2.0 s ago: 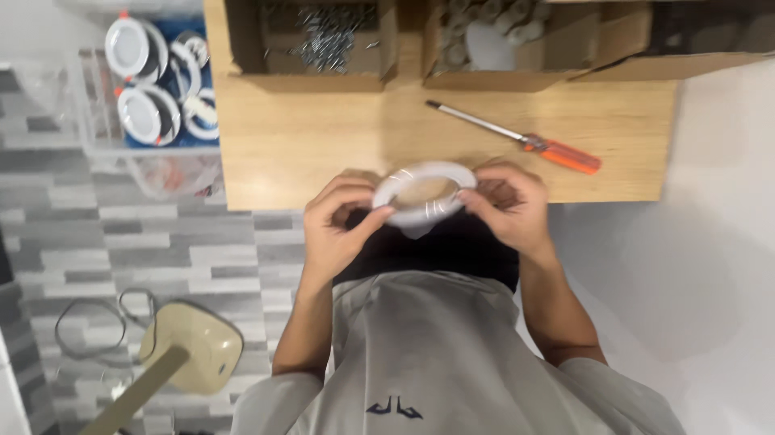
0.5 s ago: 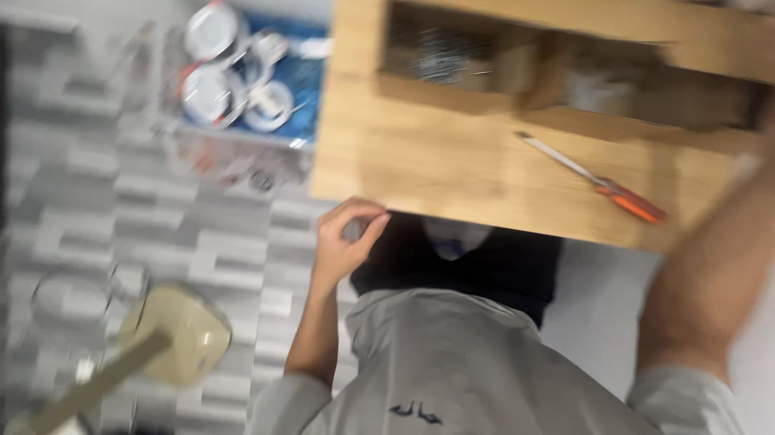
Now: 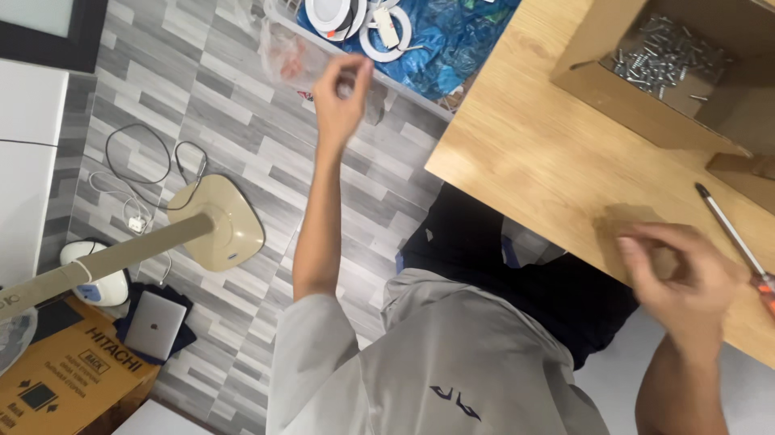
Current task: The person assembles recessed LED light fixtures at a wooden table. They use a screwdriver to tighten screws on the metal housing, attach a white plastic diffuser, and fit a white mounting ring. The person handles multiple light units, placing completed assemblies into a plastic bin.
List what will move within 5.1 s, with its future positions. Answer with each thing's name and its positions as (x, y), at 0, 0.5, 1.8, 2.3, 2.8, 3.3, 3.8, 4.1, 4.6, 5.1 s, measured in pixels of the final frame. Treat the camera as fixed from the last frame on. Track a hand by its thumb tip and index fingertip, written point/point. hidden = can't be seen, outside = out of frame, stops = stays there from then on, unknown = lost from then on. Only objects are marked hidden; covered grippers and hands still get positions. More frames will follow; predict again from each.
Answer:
white plastic mounting ring: (327, 8) (346, 13) (543, 230) (717, 316) (617, 226) (589, 196) stops
white plastic diffuser disc: (327, 7) hidden hidden hidden (627, 233) (594, 199) stops
metal LED housing with orange clips: (343, 14) hidden (592, 258) outside outside (719, 293) (668, 279) (688, 309) (676, 277) (667, 271)
orange-handled screwdriver: (753, 266) (753, 266) (753, 266) (753, 266) (753, 266) (753, 266) (753, 266) (753, 266) (735, 278) outside
left hand: (370, 69)/(371, 70) outside (624, 311)/(604, 181) (707, 384)/outside (602, 230)/(663, 177) (530, 175)/(539, 129) (660, 373)/(703, 273) (676, 355)/(709, 285) (672, 317)/(691, 259) (667, 315)/(683, 254)
right hand: (626, 244)/(639, 235) (569, 223)/(573, 226) (636, 343)/(654, 276) outside/(772, 320) outside outside/(757, 278) (734, 283)/(712, 267) (774, 335)/(750, 310) (760, 317)/outside outside

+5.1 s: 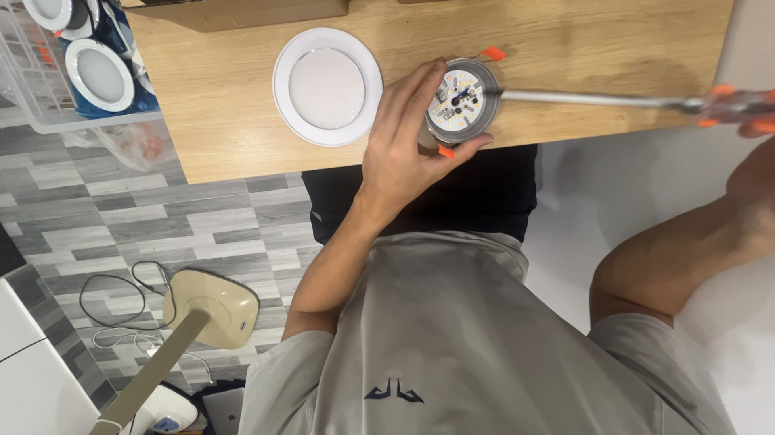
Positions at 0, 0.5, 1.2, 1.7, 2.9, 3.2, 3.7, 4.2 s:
orange-handled screwdriver: (690, 105) (617, 102) (565, 91) (561, 91) (558, 67) (555, 78) (550, 93) (546, 87)
right hand: outside/(732, 108) (764, 114)/(700, 63) (601, 109)/(611, 59) (578, 102)/(605, 61) (600, 70)/(603, 46) (589, 96)/(597, 48) (632, 110)/(590, 143) (576, 132)/(556, 75)

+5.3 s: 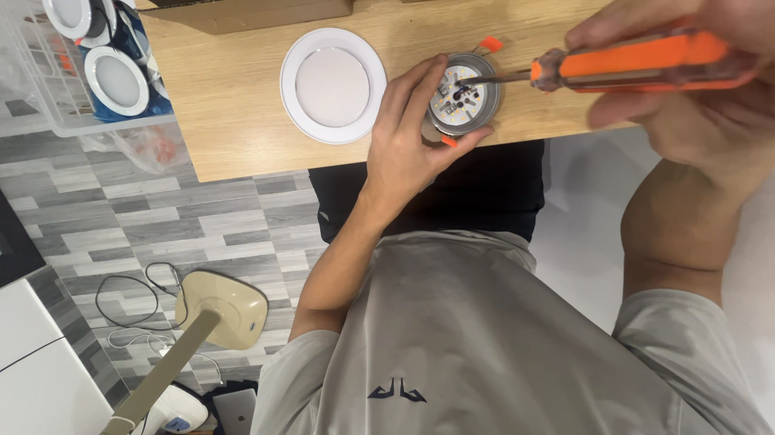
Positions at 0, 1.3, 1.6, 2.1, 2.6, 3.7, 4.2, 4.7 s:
orange-handled screwdriver: (547, 73) (536, 92) (533, 95) (538, 86) (564, 63) (546, 66) (560, 77) (574, 49)
right hand: (593, 105)/(629, 30) (568, 96)/(571, 71) (572, 98)/(563, 80) (596, 78)/(643, 26) (638, 48)/(640, 84) (563, 78)/(597, 28) (590, 99)/(712, 28) unknown

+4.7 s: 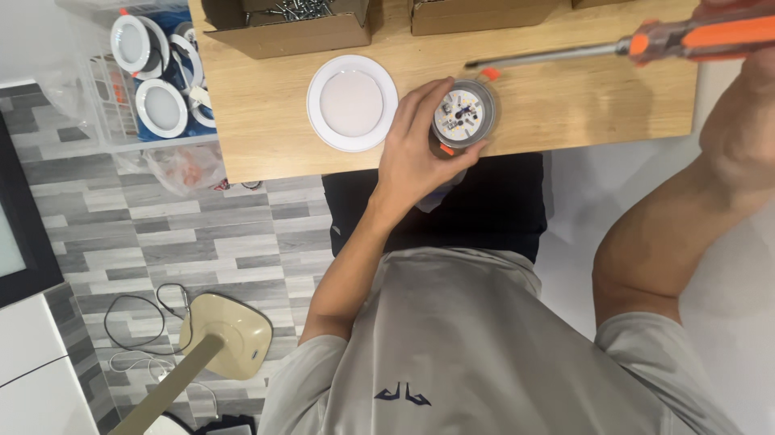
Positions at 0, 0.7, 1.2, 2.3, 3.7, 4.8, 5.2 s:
metal LED housing with orange clips: (461, 116) (455, 190) (443, 257) (458, 211) (455, 195) (444, 190) (449, 181)
orange-handled screwdriver: (553, 65) (567, 53) (546, 55) stops
left hand: (486, 147)/(453, 89) (449, 222)/(414, 194) (428, 272)/(400, 243) (441, 232)/(395, 207) (437, 214)/(399, 189) (430, 215)/(396, 177) (427, 203)/(388, 196)

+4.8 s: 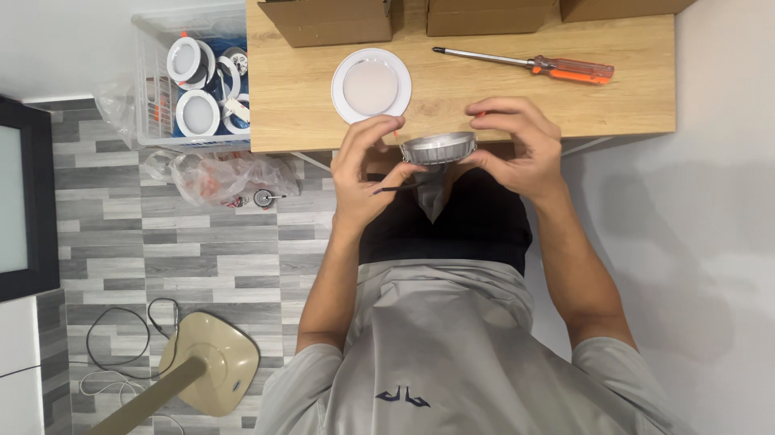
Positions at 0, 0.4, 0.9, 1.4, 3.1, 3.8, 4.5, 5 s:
white plastic mounting ring: (371, 87) (371, 87) (371, 87) (371, 87) (371, 87) (409, 98) (456, 126) (481, 110)
white plastic diffuser disc: (371, 86) (371, 86) (371, 86) (371, 86) (371, 86) (405, 99) (444, 128) (427, 78)
left hand: (425, 169)/(396, 128) (423, 162)/(389, 152) (427, 166)/(402, 138) (428, 166)/(419, 132) unknown
right hand: (457, 157)/(474, 127) (471, 154)/(490, 140) (464, 156)/(482, 124) (460, 156)/(474, 124) (462, 114)/(470, 108) (463, 118)/(466, 97) (462, 141)/(450, 129) (492, 132)/(472, 114)

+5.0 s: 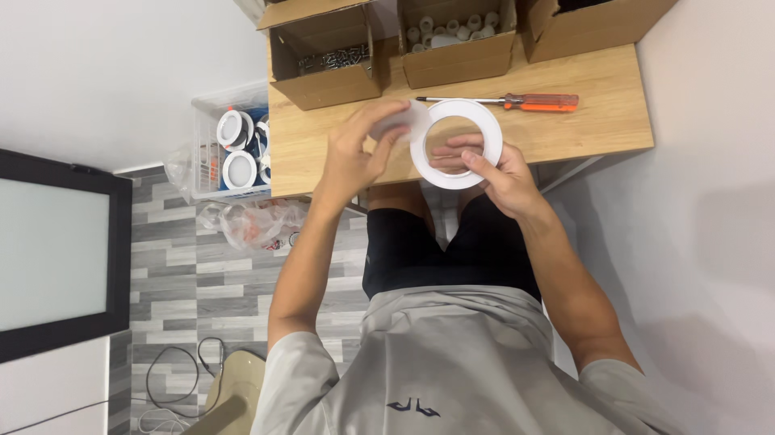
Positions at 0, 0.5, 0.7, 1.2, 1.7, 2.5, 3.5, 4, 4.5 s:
white plastic mounting ring: (457, 144) (466, 148) (471, 147) (463, 141) (453, 153) (442, 157) (440, 139) (429, 133) (428, 146)
white plastic diffuser disc: (400, 122) (436, 27) hidden hidden hidden hidden hidden hidden hidden
left hand: (413, 135)/(412, 108) (444, 32)/(445, 21) (444, 34)/(446, 9) (444, 147)/(450, 116) (421, 158)/(432, 166) (417, 163)/(417, 154) (409, 158)/(413, 140) (415, 164)/(405, 119) (403, 157)/(403, 114)
right hand: (467, 161)/(449, 147) (475, 166)/(459, 157) (479, 165)/(463, 156) (480, 157)/(470, 144) (465, 161)/(457, 140) (460, 172)/(456, 157) (476, 153)/(473, 154) (472, 155)/(481, 108) (463, 160)/(455, 166)

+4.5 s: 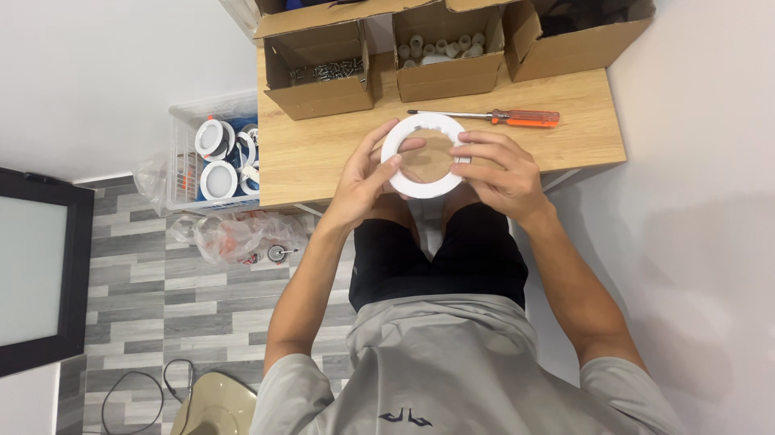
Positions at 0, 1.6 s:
white plastic mounting ring: (425, 155) (452, 39)
left hand: (398, 165)/(397, 125) (407, 159)/(407, 149)
right hand: (458, 168)/(451, 175) (508, 39)/(502, 41)

